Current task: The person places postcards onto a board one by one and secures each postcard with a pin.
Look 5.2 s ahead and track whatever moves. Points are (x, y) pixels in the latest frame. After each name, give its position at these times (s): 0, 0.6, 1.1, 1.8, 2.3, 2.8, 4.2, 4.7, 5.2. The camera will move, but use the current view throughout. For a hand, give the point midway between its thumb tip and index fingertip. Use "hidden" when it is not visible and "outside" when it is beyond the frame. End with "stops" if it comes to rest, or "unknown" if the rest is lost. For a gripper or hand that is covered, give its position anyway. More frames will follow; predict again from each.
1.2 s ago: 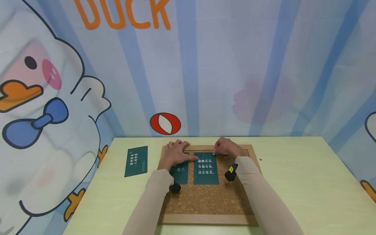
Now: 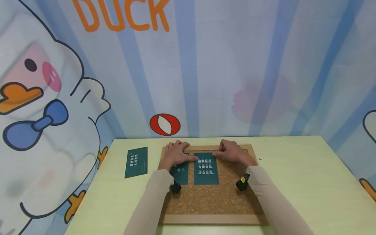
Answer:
green postcard with two lines of white text: (136, 163) (136, 163) (136, 163) (136, 163) (136, 163) (137, 161) (156, 152) (196, 155) (226, 175)
left hand: (192, 149) (192, 149) (192, 149) (192, 147) (168, 140) (144, 150) (159, 145) (195, 152) (225, 169)
right hand: (215, 149) (239, 145) (251, 156) (252, 162) stops

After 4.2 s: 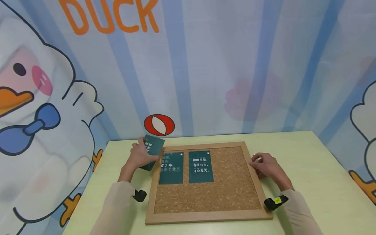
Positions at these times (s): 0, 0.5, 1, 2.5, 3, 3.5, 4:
green postcard with two lines of white text: (150, 152) (190, 154) (220, 172) (235, 195) stops
left hand: (154, 145) (189, 151) (219, 166) (236, 192) (240, 211) stops

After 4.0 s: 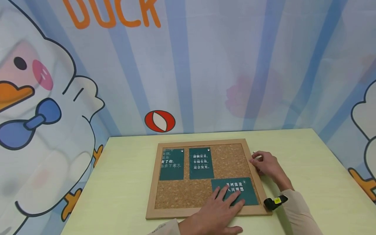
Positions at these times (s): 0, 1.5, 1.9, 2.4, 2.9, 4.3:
small silver pin: hidden hidden (250, 159) (248, 178) stops
right hand: (246, 156) (249, 151) (244, 157) (242, 174) stops

